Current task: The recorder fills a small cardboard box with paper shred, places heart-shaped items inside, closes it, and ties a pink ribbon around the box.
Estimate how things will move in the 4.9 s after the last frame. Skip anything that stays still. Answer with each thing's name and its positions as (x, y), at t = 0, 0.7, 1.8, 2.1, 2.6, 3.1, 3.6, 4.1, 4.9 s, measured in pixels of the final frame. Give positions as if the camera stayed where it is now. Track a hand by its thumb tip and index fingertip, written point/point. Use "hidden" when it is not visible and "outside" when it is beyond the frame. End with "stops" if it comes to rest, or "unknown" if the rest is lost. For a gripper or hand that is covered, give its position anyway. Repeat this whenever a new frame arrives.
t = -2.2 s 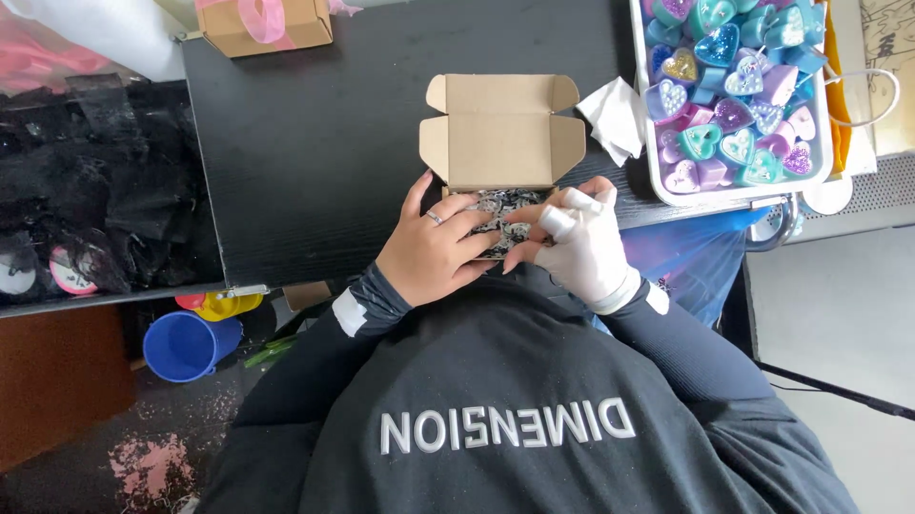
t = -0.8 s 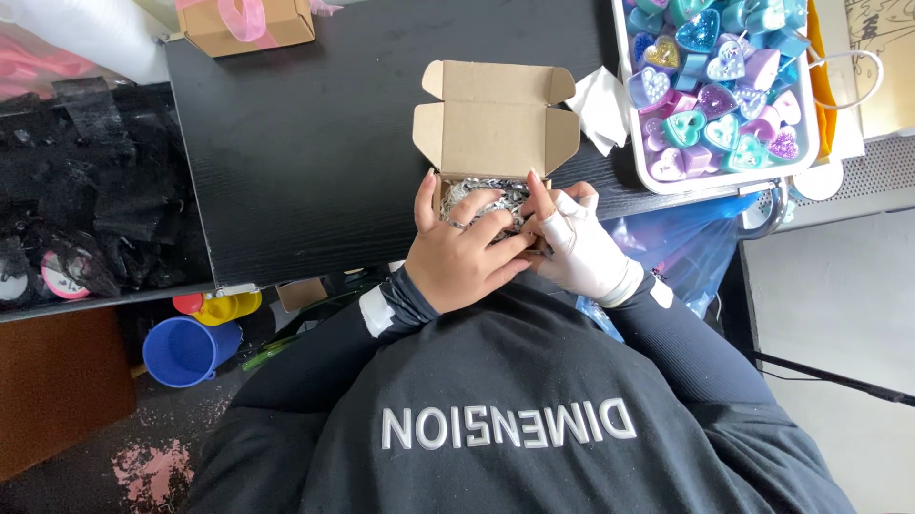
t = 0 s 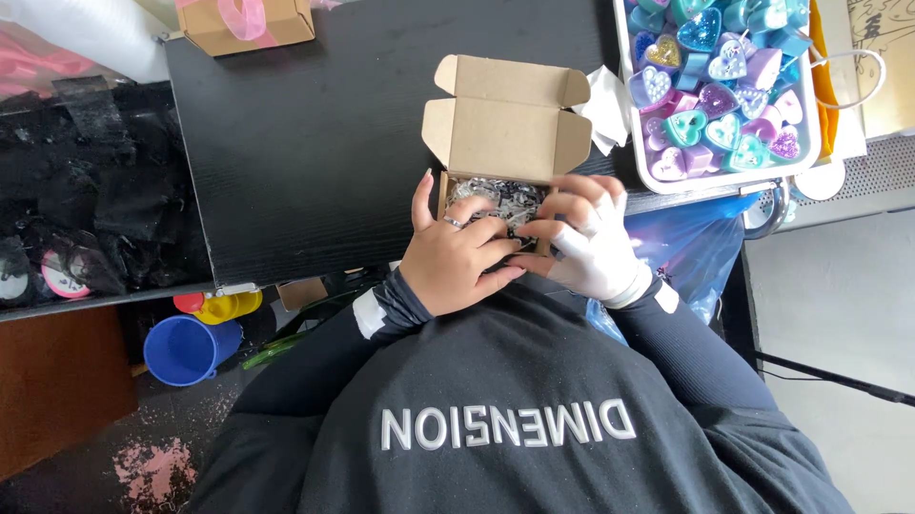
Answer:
open small cardboard box: (500, 157) (498, 158) (491, 155) (488, 157) (481, 158) (466, 149) (429, 105) stops
black and white paper shred: (499, 204) (498, 207) (484, 206) (482, 208) (479, 209) (470, 198) (438, 155) (429, 154) (429, 154)
purple dotted heart candle: (650, 87) (650, 87) (650, 87) (650, 87) (650, 87) (650, 87) (653, 89) (576, 159) (521, 187)
left hand: (520, 271)/(509, 248) (499, 259)/(487, 241) (481, 257)/(456, 239) (486, 266)/(456, 213) (494, 262)/(460, 202) (481, 244)/(468, 207) (445, 219)/(441, 184) (455, 221)/(442, 168) (453, 225)/(438, 178)
right hand: (516, 268)/(523, 228) (520, 265)/(518, 235) (497, 265)/(499, 227) (498, 263)/(504, 233) (496, 266)/(502, 237) (499, 257)/(499, 228) (636, 116)/(647, 52) (569, 186)/(567, 139) (683, 72)/(744, 13)

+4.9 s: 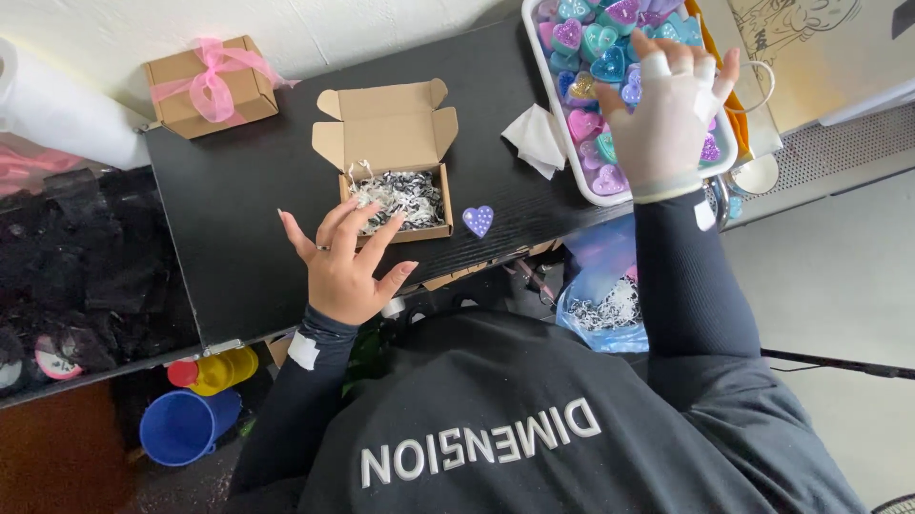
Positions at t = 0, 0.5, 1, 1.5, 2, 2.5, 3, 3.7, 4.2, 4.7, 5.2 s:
purple dotted heart candle: (478, 220) (478, 220) (478, 220) (458, 232) (399, 281) (423, 271) (429, 289) (426, 300) (426, 289) (410, 297) (374, 265)
blue glitter heart candle: (609, 66) (597, 84) (580, 110) (484, 208) (436, 221) stops
white wiping tissue: (536, 140) (536, 140) (536, 140) (536, 140) (528, 134) (449, 250) (463, 268) (448, 268) (470, 285) (462, 305) (487, 228)
left hand: (416, 261)/(397, 221) (418, 264)/(394, 223) (479, 235)/(463, 193) (473, 254)/(451, 211) (419, 306)/(395, 248) (439, 294)/(417, 234) (462, 299)/(427, 234) (461, 317)/(443, 265) (460, 318)/(450, 257) (448, 326)/(437, 270) (412, 283)/(376, 245)
right hand: (595, 101)/(632, 49) (581, 74)/(626, 45) (563, 124)/(587, 100) (480, 229)/(492, 192) (526, 158)/(529, 128) (460, 260)/(438, 240) (459, 290)/(448, 259) (488, 283)/(437, 248) (471, 279)/(442, 288) (450, 296)/(446, 313) (466, 249)/(486, 175)

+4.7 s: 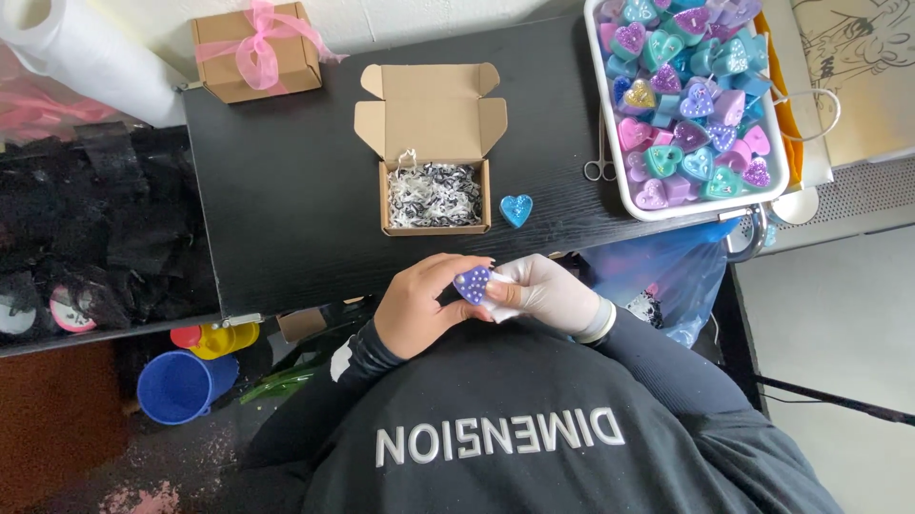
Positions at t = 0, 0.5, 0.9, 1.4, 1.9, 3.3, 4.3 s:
purple dotted heart candle: (473, 284) (433, 247) (426, 239) stops
blue glitter heart candle: (516, 210) (516, 210) (496, 193) (484, 222) (477, 274) (482, 279) (503, 290)
white wiping tissue: (502, 297) (535, 223) (530, 215) (513, 227) (519, 269) (520, 273) (528, 265)
left hand: (489, 317)/(485, 259) (450, 268)/(420, 226) (450, 264)/(405, 216) (435, 267)/(416, 236) (471, 283)/(481, 249) (489, 303)/(487, 246) (514, 314)/(510, 267)
right hand: (490, 286)/(481, 304) (509, 242)/(540, 169) (497, 229)/(534, 174) (485, 248)/(483, 200) (502, 305)/(485, 238) (501, 303)/(505, 270) (524, 272)/(502, 285)

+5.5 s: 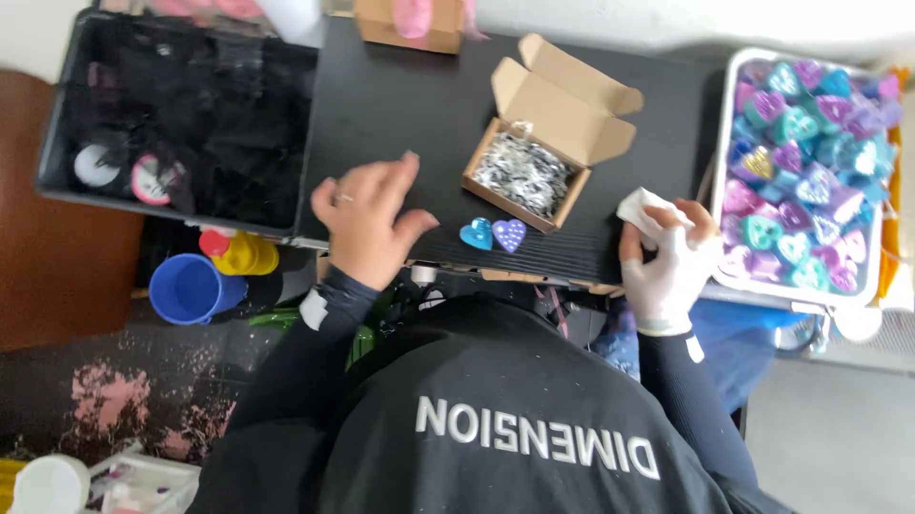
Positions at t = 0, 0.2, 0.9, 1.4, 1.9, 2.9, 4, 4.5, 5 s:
purple dotted heart candle: (509, 234) (509, 234) (509, 234) (509, 234) (509, 234) (509, 234) (509, 234) (553, 231) (579, 255)
white wiping tissue: (643, 213) (647, 213) (646, 211) (650, 214) (662, 222) stops
black organza drawstring pouch: hidden hidden (205, 125) (414, 185) (540, 254) (510, 300) (473, 236) (518, 263) (553, 256)
left hand: (434, 222)/(414, 163) (282, 142)/(260, 115) (217, 135)/(205, 141) (414, 200)/(377, 205) (542, 276)/(497, 271) (527, 350)/(552, 291) (489, 256)/(475, 220) (530, 289)/(509, 244) (564, 283)/(545, 238)
right hand: (633, 232)/(650, 216) (635, 235)/(650, 223) (635, 230)/(645, 223) (641, 246)/(655, 235) (556, 277)/(579, 263) (516, 330)/(544, 306) (507, 275)/(532, 205) (549, 252)/(571, 235) (579, 276)/(604, 259)

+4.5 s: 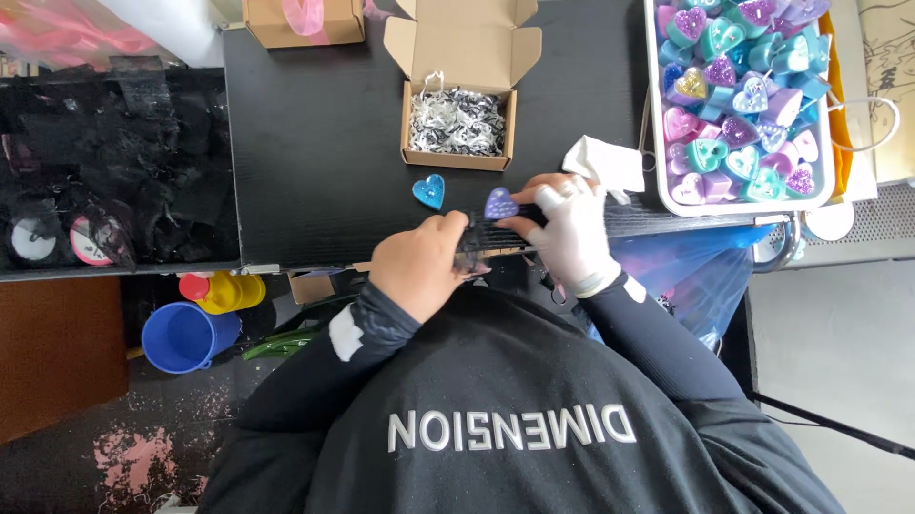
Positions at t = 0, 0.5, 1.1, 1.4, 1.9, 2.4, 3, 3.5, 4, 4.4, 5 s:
purple dotted heart candle: (500, 204) (530, 223) (531, 218) (509, 227) (504, 225) (505, 221) (511, 215) (504, 224) (511, 226) (511, 229) (526, 236)
black organza drawstring pouch: (470, 246) (507, 229) (509, 231) (506, 228) (504, 222) (507, 221) (515, 203) (509, 216) (514, 222) (513, 220) (528, 226)
left hand: (488, 268)/(456, 228) (524, 254)/(495, 213) (528, 252)/(500, 205) (527, 248)/(496, 208) (517, 244)/(495, 179) (503, 227)/(496, 175) (519, 225)/(494, 173) (496, 202)/(496, 196) (455, 204)/(461, 189) (479, 222)/(483, 203) (510, 257)/(486, 207)
right hand: (500, 227)/(518, 204) (535, 244)/(556, 221) (533, 237)/(556, 223) (514, 254)/(526, 224) (517, 222)/(518, 215) (503, 239)/(504, 209) (539, 205)/(540, 194) (541, 207)/(532, 193) (587, 217)/(583, 192) (518, 219)/(523, 178) (540, 205)/(562, 212)

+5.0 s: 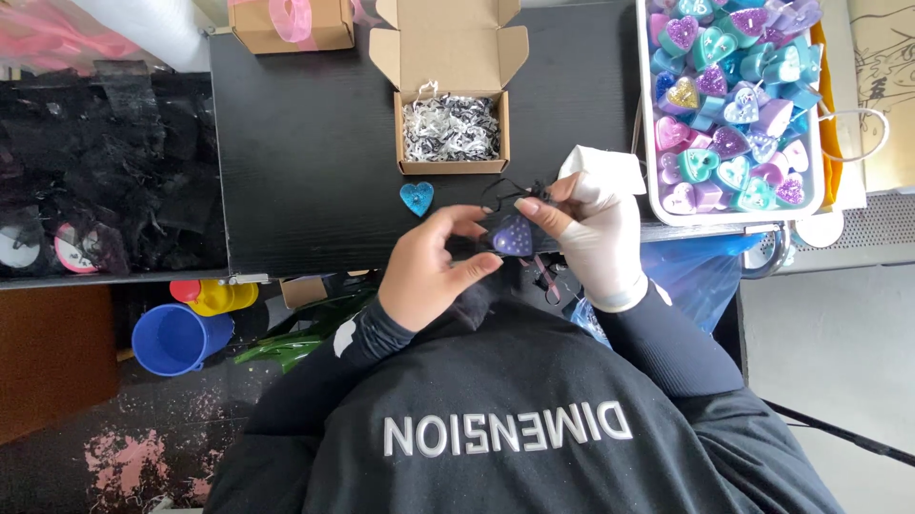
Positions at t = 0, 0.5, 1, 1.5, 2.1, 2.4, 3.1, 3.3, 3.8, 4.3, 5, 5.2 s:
open small cardboard box: (450, 86) (450, 86) (450, 86) (450, 86) (455, 90) (461, 93) (463, 94) (463, 93) (467, 93) (464, 83) (465, 81) (477, 78)
black and white paper shred: (452, 128) (452, 128) (452, 128) (452, 128) (452, 128) (452, 128) (452, 128) (452, 128) (490, 124) (485, 123) (479, 131) (479, 131)
purple dotted heart candle: (513, 237) (495, 229) (484, 219) (443, 120) (439, 127) (446, 143) (451, 153) (455, 150) (462, 147) (449, 130) stops
black organza drawstring pouch: (515, 227) (497, 225) (484, 216) (440, 116) (440, 123) (445, 136) (452, 146) (454, 145) (461, 143) (451, 128) (451, 127) (461, 127)
black organza drawstring pouch: (473, 297) (487, 290) (469, 279) (410, 224) (391, 204) (402, 214) hidden hidden hidden (408, 206) (409, 286) (414, 276)
left hand: (497, 258)/(474, 207) (491, 246)/(488, 231) (482, 233)/(479, 213) (428, 175)/(398, 145) (407, 152)/(403, 126) (425, 168)/(414, 132) (460, 177)/(444, 145) (463, 174)/(447, 133) (465, 167)/(455, 131) (446, 163)/(414, 92) (421, 260)/(419, 220) (420, 254)/(415, 218)
right hand: (527, 207)/(549, 213) (515, 204)/(509, 195) (499, 216)/(484, 199) (457, 107)/(444, 115) (452, 116)/(464, 114) (452, 134)/(476, 126) (457, 146)/(476, 145) (461, 148)/(482, 132) (475, 202)/(493, 164) (481, 191)/(497, 142) (454, 166)/(467, 107) (466, 156)/(492, 114)

